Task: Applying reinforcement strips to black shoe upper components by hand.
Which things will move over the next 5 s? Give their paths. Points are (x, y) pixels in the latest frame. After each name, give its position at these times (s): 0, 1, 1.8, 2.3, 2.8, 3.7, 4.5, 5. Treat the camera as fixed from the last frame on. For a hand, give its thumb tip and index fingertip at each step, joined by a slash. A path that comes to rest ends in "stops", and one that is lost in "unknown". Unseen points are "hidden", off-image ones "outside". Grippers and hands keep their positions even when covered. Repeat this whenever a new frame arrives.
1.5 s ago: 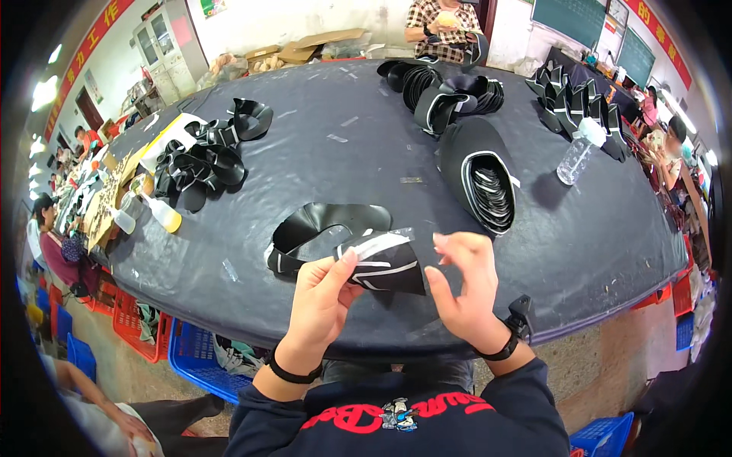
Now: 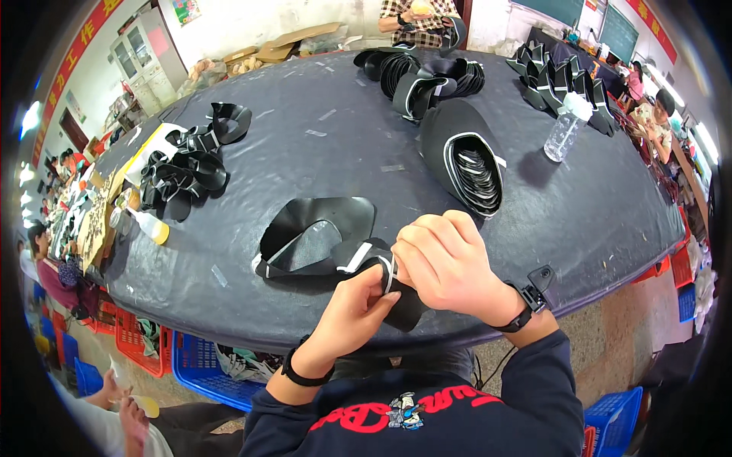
black shoe upper with white trim: (389, 283) (377, 281) (387, 292) (374, 280) (387, 274) (400, 284) (386, 285) (375, 299)
thin white reinforcement strip: (390, 272) (371, 257) (372, 264) (361, 270) (364, 239) (398, 262) (386, 308) (376, 319)
left hand: (400, 296)/(397, 290) (376, 277)/(366, 271) (367, 275)/(368, 269) (351, 256)/(354, 260) (368, 232)/(368, 240) (397, 270)/(377, 253) (389, 329)/(368, 318) (374, 332)/(355, 324)
right hand: (409, 253)/(409, 243) (401, 283)/(409, 272) (384, 256)/(381, 253) (374, 290)/(375, 282) (385, 273)/(385, 267) (402, 248)/(401, 242) (396, 296)/(399, 295) (387, 309)/(384, 284)

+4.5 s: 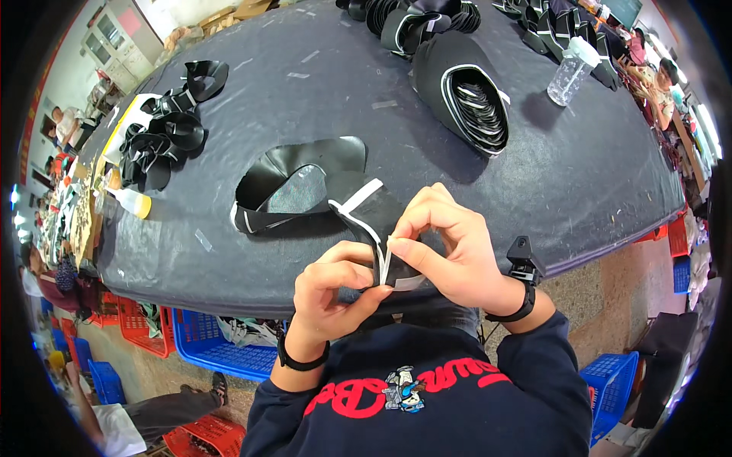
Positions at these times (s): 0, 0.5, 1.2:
black shoe upper with white trim: (383, 234) (371, 252) (386, 271)
thin white reinforcement strip: (384, 263) (373, 277) (386, 288)
left hand: (389, 288)/(363, 278) (372, 293)/(348, 287) (373, 308)/(364, 302)
right hand: (395, 248)/(400, 246) (386, 264)/(380, 233) (412, 287)/(421, 282)

